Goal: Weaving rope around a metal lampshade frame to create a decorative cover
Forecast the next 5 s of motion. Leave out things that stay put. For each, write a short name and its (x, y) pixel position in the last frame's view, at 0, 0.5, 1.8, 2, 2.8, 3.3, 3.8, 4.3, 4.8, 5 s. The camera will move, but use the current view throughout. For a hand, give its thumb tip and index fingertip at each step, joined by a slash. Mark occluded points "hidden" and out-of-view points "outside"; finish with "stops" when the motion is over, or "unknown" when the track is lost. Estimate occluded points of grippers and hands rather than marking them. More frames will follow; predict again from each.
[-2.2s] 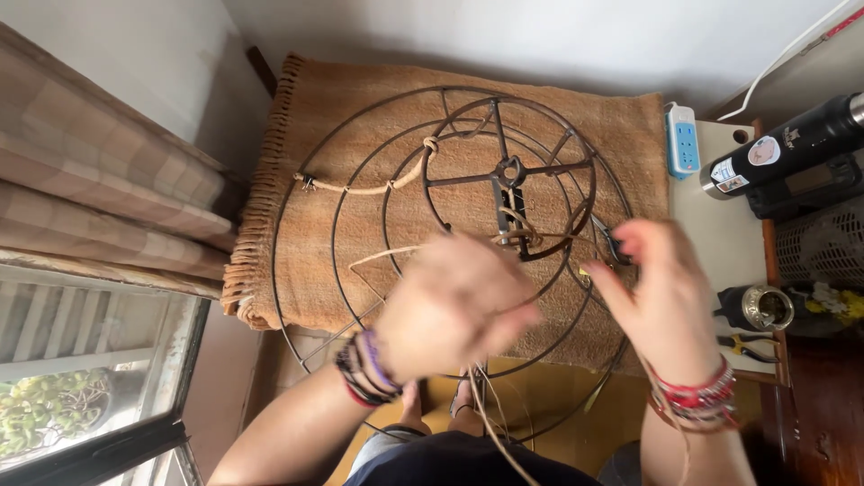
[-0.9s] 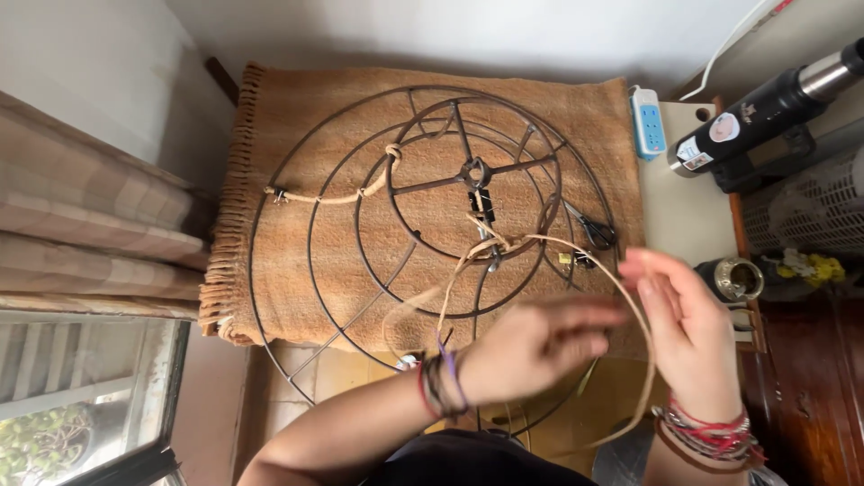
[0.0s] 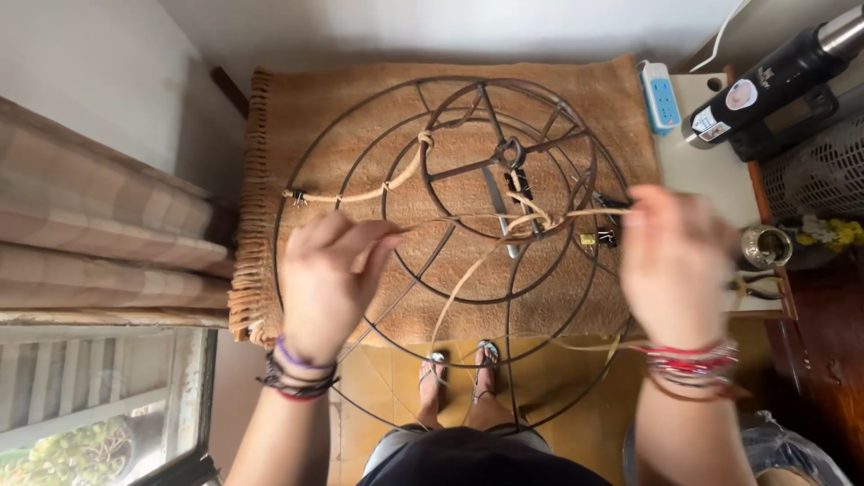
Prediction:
left hand: (400, 238)/(391, 232) (457, 246)/(443, 239) (439, 239)/(433, 236) (397, 228)/(377, 235) (408, 233)/(387, 239) (404, 232)/(379, 248) (439, 227)/(417, 237) (480, 225)/(452, 244) (447, 235)/(423, 241) (430, 231)/(410, 244)
right hand: (635, 212)/(638, 202) (605, 232)/(598, 227) (603, 231)/(600, 222) (732, 228)/(715, 242) (718, 240)/(708, 242) (689, 243)/(678, 237) (635, 235)/(641, 216) (601, 236)/(597, 225) (652, 237)/(639, 232) (636, 240)/(632, 229)

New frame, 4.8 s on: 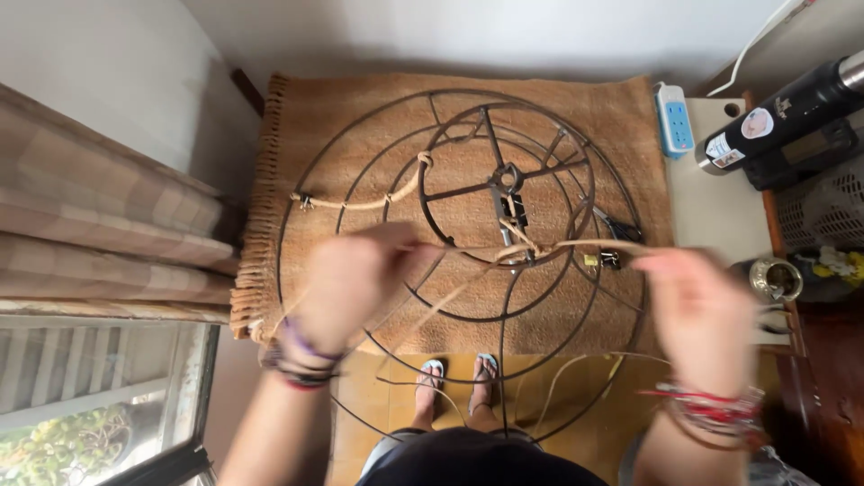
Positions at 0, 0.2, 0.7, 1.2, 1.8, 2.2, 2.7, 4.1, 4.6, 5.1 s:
long tan rope: (527, 250) (528, 250) (525, 250) (524, 243) (523, 250) (522, 253) (527, 250) (534, 237) (536, 255) (543, 260)
left hand: (439, 256)/(415, 259) (423, 250)/(403, 261) (457, 251)/(429, 262) (413, 239)/(392, 246) (451, 253)/(427, 262) (473, 258)/(440, 268) (465, 263)/(446, 269) (503, 236)/(499, 229) (515, 277)/(515, 270) (451, 275)/(451, 263)
right hand: (646, 270)/(633, 263) (629, 272)/(626, 260) (597, 262)/(592, 260) (666, 271)/(655, 267) (605, 268)/(595, 256) (595, 270)/(586, 267) (619, 269)/(611, 264) (538, 257)/(527, 249) (594, 262)/(587, 251) (705, 246)/(679, 269)

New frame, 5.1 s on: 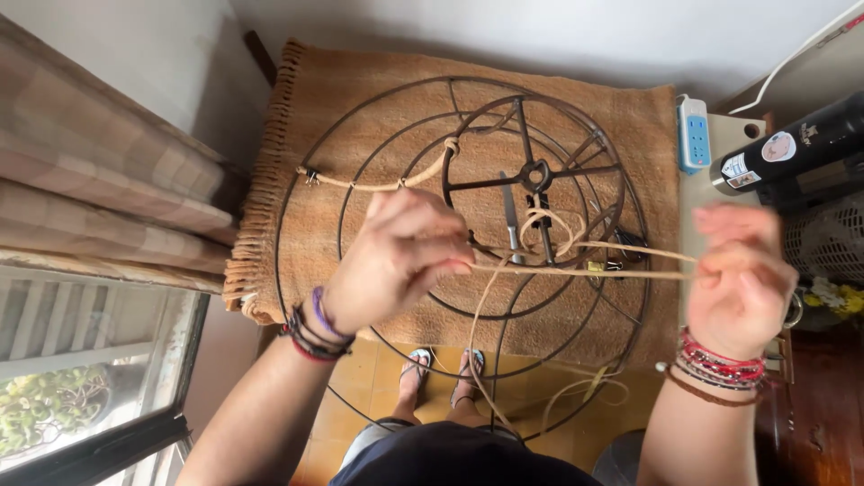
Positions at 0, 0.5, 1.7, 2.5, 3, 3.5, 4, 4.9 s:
long tan rope: (567, 263) (585, 266) (562, 246) (559, 244) (562, 241) (555, 240) (559, 244) (565, 238)
left hand: (471, 269)/(472, 257) (520, 326)/(513, 320) (474, 255)/(471, 244) (404, 241)/(393, 245) (411, 232)/(386, 241) (447, 242)/(435, 238) (480, 243)/(451, 249) (409, 208)/(378, 226)
right hand: (738, 266)/(703, 286) (650, 294)/(644, 311) (609, 251)/(632, 228) (720, 274)/(711, 289) (709, 279)/(691, 282) (637, 262)/(633, 255) (634, 260)/(630, 262) (715, 282)/(699, 285)

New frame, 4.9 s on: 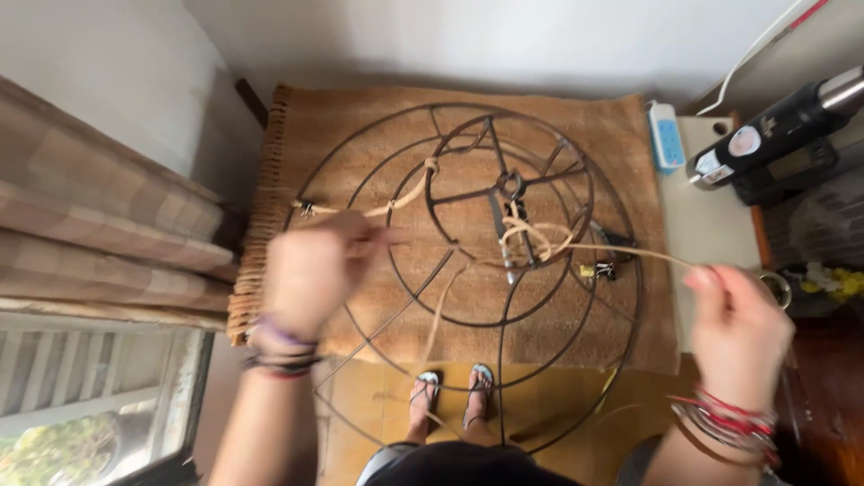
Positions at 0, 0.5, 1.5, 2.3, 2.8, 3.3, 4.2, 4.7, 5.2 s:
left hand: (395, 231)/(368, 251) (388, 235)/(356, 256) (454, 259)/(434, 274) (425, 253)/(399, 262) (387, 249)/(373, 256) (468, 263)/(451, 272) (456, 263)/(443, 265) (476, 272)/(439, 284) (453, 276)/(452, 271)
right hand: (686, 274)/(673, 278) (666, 284)/(654, 282) (613, 273)/(614, 266) (654, 275)/(642, 274) (674, 286)/(667, 285) (608, 278)/(601, 271) (624, 264)/(617, 270) (664, 292)/(644, 300) (556, 246)/(555, 241)

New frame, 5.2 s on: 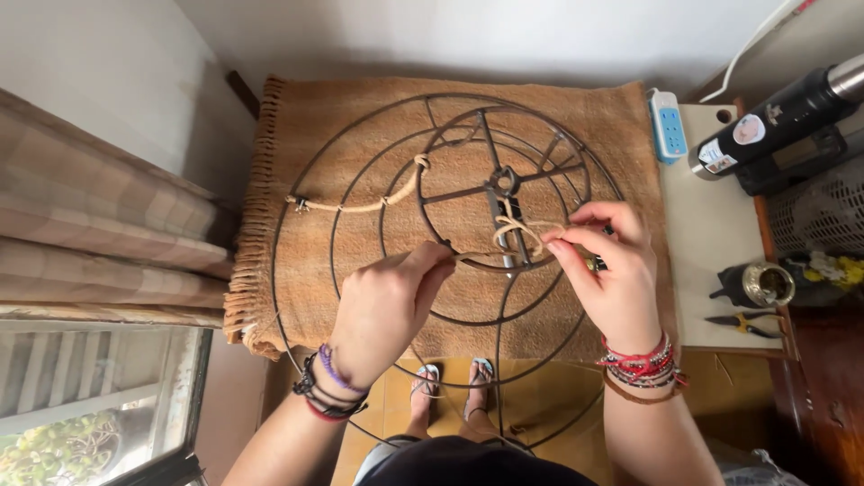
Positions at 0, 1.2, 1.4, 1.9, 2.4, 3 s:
long tan rope: (524, 240) (527, 294) (557, 310) (590, 246) (563, 244) (539, 265)
left hand: (447, 271)/(447, 266) (489, 307)/(488, 308) (463, 321)/(467, 307) (487, 271)/(515, 247) (504, 281)/(509, 277) (358, 250)/(393, 198)
right hand: (555, 239)/(553, 233) (656, 270)/(623, 270) (664, 306)/(636, 292) (589, 241)/(568, 223) (619, 249)/(626, 228) (582, 247)/(568, 245)

